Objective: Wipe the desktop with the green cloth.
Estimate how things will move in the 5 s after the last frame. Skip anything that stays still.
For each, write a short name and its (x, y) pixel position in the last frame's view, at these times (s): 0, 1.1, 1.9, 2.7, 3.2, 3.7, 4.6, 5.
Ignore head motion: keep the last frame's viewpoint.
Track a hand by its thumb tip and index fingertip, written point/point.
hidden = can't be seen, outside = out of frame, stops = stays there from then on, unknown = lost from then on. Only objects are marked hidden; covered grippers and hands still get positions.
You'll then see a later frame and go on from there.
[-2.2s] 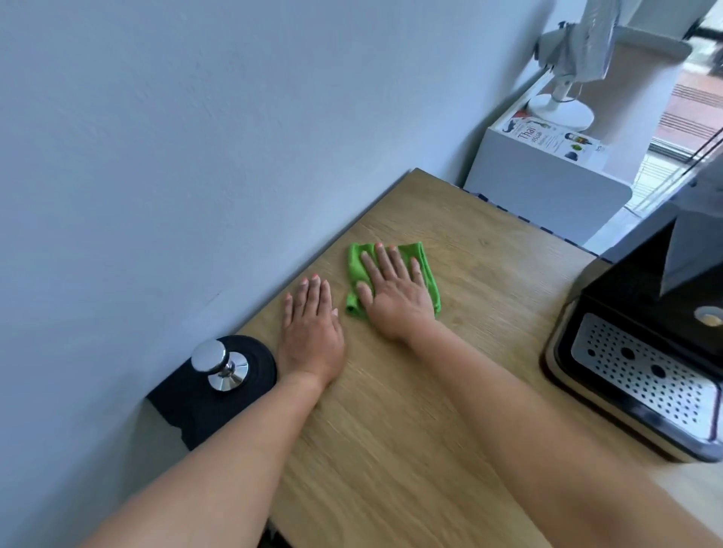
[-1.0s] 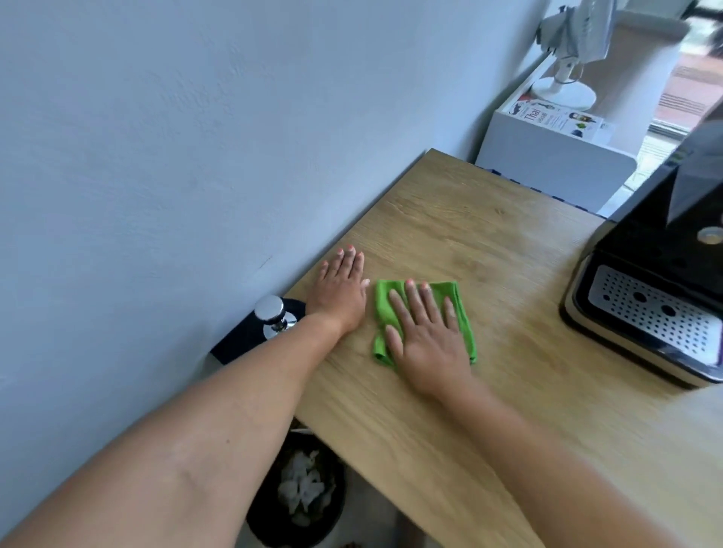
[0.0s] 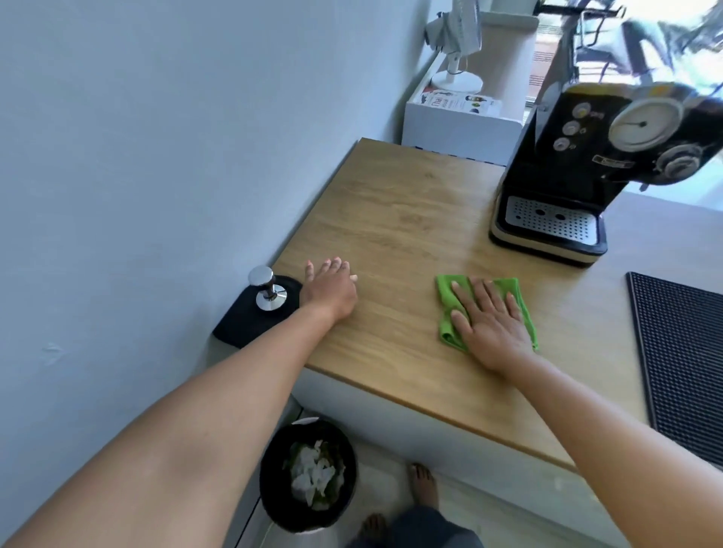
green cloth: (485, 312) (600, 396) (540, 296) (475, 330) (426, 288) (452, 265) (445, 289) (390, 222)
left hand: (350, 274)/(342, 258) (474, 297)/(467, 271) (417, 269)/(403, 248) (403, 265)/(396, 242) (359, 265)/(343, 244) (359, 263)/(344, 242) (341, 245)/(326, 226) (339, 246)/(325, 227)
right hand: (454, 312)/(456, 282) (562, 389)/(568, 351) (510, 284)/(532, 265) (448, 341)/(439, 306) (399, 294)/(404, 264) (420, 267)/(433, 241) (425, 303)/(413, 276) (365, 224)/(372, 204)

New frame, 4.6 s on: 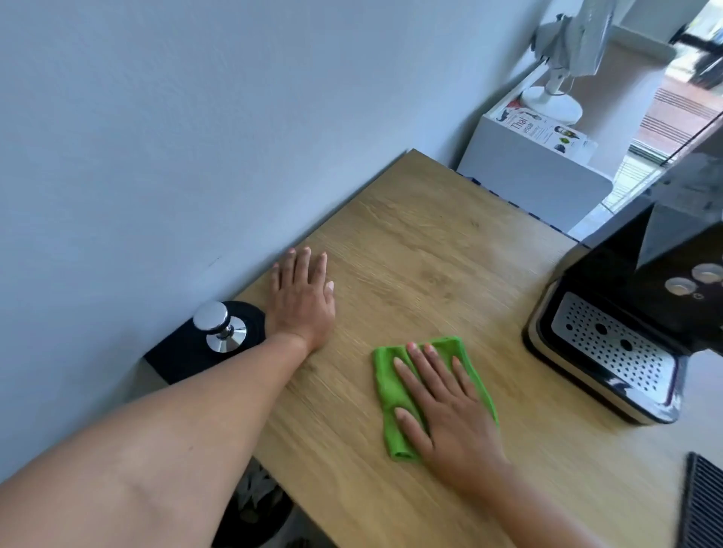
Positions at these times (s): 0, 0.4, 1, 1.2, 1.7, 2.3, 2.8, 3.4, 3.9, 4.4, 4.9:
green cloth: (432, 395) (399, 269) (417, 256) (411, 335) (383, 292) (427, 364) (580, 537) outside outside (500, 484) outside
left hand: (327, 283)/(318, 252) (325, 285)/(318, 253) (323, 285)/(316, 253) (323, 285)/(316, 253) (322, 283)/(316, 253) (319, 295)/(316, 261) (409, 376)/(402, 327) (450, 404)/(446, 351) (449, 405)/(447, 353) (441, 394)/(446, 351) (491, 433)/(476, 401)
right hand: (400, 406)/(399, 357) (365, 265)/(385, 239) (383, 251)/(404, 227) (378, 346)/(379, 304) (349, 295)/(363, 261) (389, 357)/(412, 320) (534, 505)/(565, 461) (517, 527)/(556, 486) outside/(527, 487) (459, 467)/(483, 418) outside

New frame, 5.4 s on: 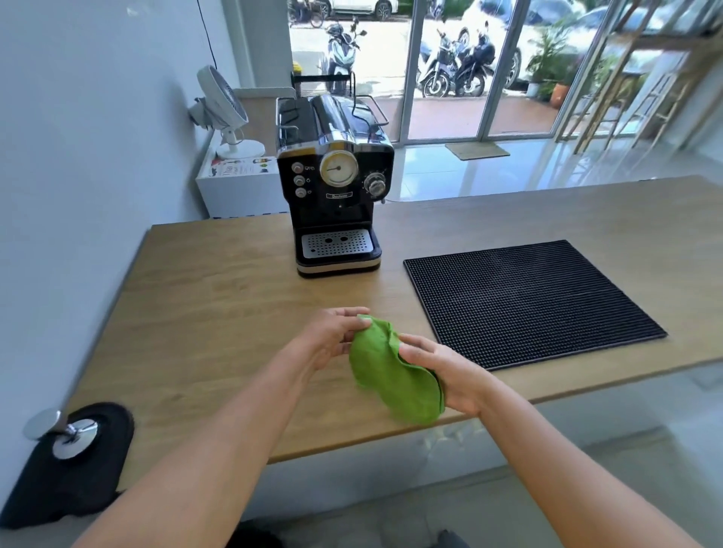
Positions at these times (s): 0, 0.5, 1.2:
green cloth: (394, 372) (493, 359) (474, 331)
left hand: (371, 325)/(372, 315) (461, 319)/(461, 312) (439, 305)/(434, 288)
right hand: (396, 348)/(389, 347) (506, 315)/(489, 336) (484, 299)/(490, 283)

